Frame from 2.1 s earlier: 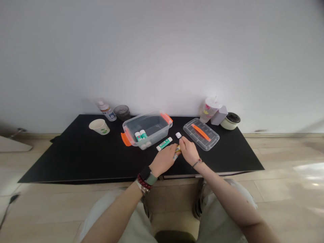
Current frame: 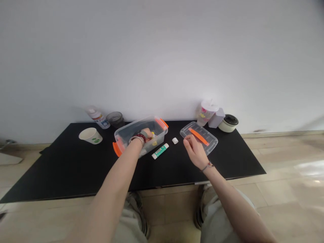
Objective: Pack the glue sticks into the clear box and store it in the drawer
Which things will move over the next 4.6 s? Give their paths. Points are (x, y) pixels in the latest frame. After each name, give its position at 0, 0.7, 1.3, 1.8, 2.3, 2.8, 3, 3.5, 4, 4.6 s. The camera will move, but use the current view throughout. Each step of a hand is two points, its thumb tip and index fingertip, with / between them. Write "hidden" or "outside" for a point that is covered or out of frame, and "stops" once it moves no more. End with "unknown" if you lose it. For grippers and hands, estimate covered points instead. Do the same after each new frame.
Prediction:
green and white glue stick: (160, 151) (160, 151) (162, 149) (165, 152) (165, 152) (167, 155) (166, 161) (171, 170) (172, 166) (173, 166)
white glue stick cap: (175, 140) (175, 140) (175, 140) (176, 140) (177, 140) (174, 146) (173, 151) hidden hidden hidden
right hand: (185, 141)/(185, 143) (181, 145)/(182, 147) (182, 146)/(183, 148) (175, 146)/(173, 140) (177, 140)/(176, 136) (174, 146)/(177, 143) (173, 151)/(172, 146) (175, 159)/(180, 167) (174, 151)/(178, 160) (175, 154)/(178, 161)

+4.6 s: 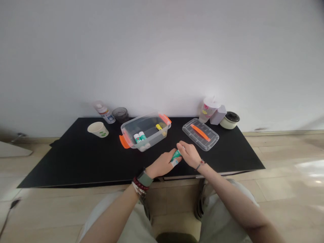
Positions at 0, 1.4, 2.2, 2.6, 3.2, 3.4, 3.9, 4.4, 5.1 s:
yellow glue stick: (160, 129) (160, 129) (160, 129) (160, 129) (160, 129) (160, 129) (160, 129) (181, 139) (189, 149)
green and white glue stick: (176, 157) (161, 137) hidden hidden (147, 135) (147, 135) (147, 135) (166, 142) (176, 149)
white glue stick cap: hidden (163, 127) hidden hidden (145, 131) (145, 131) (145, 131) (165, 136) (176, 143)
clear box with orange latches: (146, 132) (146, 132) (146, 132) (146, 132) (146, 133) (146, 133) (147, 133) (166, 139) (177, 145)
left hand: (183, 159)/(179, 160) (165, 135)/(165, 137) (152, 135)/(148, 132) (158, 128)/(152, 130) (127, 135)/(121, 129) (129, 139)/(125, 138) (134, 135)/(135, 136) (148, 140)/(149, 140) (160, 146)/(159, 145)
right hand: (178, 146)/(181, 153) (188, 140)/(186, 145) (188, 138)/(191, 145) (189, 137)/(192, 144) (189, 138)/(193, 145) (190, 138)/(195, 145) (192, 137)/(196, 144) (198, 132)/(198, 137) (197, 137)/(202, 145)

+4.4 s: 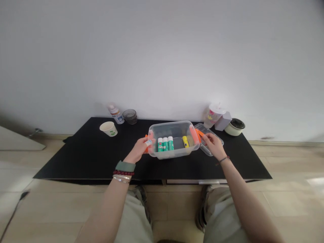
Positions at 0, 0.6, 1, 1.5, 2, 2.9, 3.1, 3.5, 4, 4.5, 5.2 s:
yellow glue stick: (186, 142) (193, 152) (193, 153) (193, 154) (193, 154) (193, 154) (193, 154) hidden hidden hidden hidden
green and white glue stick: (171, 144) (180, 151) (185, 152) (188, 154) (188, 154) (188, 154) (188, 154) hidden hidden hidden hidden
white glue stick cap: (171, 138) (181, 145) (185, 147) (187, 147) (187, 147) hidden hidden hidden hidden hidden hidden
clear box with orange latches: (172, 140) (182, 147) (182, 148) (182, 148) (182, 149) (182, 150) stops
clear lid with orange handle: (208, 138) (208, 138) (208, 138) (206, 138) (208, 130) (181, 137) (181, 144) stops
left hand: (155, 141)/(155, 141) (166, 147)/(165, 147) (166, 148)/(165, 148) (164, 146)/(163, 147) (158, 141)/(158, 143) (159, 136)/(162, 142) (160, 136)/(162, 142) (162, 143)/(161, 141) (174, 141)/(171, 129) (175, 143)/(171, 130) (159, 139)/(160, 143)
right hand: (203, 136)/(203, 140) (202, 141)/(206, 149) (204, 138)/(206, 144) (205, 139)/(204, 137) (210, 130)/(206, 128) (188, 136)/(181, 137) (190, 142)/(182, 141) (187, 146)/(181, 141) (187, 149)/(191, 133) (186, 149)/(191, 134) (203, 143)/(200, 144)

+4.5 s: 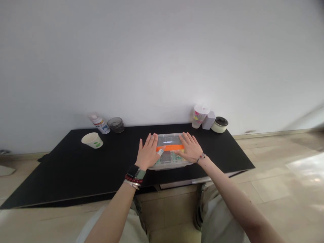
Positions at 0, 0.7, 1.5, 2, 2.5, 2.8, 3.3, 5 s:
left hand: (163, 147)/(158, 134) (147, 145)/(149, 149) (152, 145)/(146, 139) (153, 148)/(149, 137) unknown
right hand: (174, 151)/(179, 136) (191, 143)/(189, 145) (187, 141)/(187, 136) (187, 142)/(186, 135) (190, 139)/(189, 136) (191, 181)/(191, 186) (196, 175)/(196, 176) (176, 142)/(171, 141)

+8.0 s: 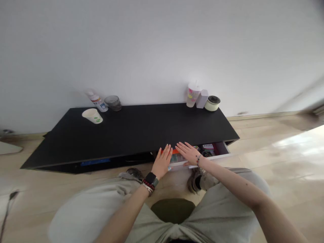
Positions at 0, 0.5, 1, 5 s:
white drawer: (195, 162) (196, 150) (198, 148) (196, 158)
left hand: (172, 166)/(173, 149) (170, 153)/(171, 140) (167, 151)/(172, 141) (167, 195)/(171, 190)
right hand: (183, 164)/(175, 148) (180, 152)/(174, 140) (180, 151)/(174, 140) (189, 161)/(190, 161)

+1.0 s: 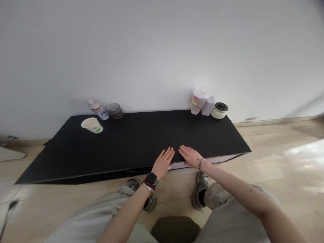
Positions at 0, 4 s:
white drawer: (205, 161) (202, 170)
left hand: (171, 163)/(176, 152) (170, 223)/(175, 214)
right hand: (184, 163)/(178, 151) (194, 175)/(195, 174)

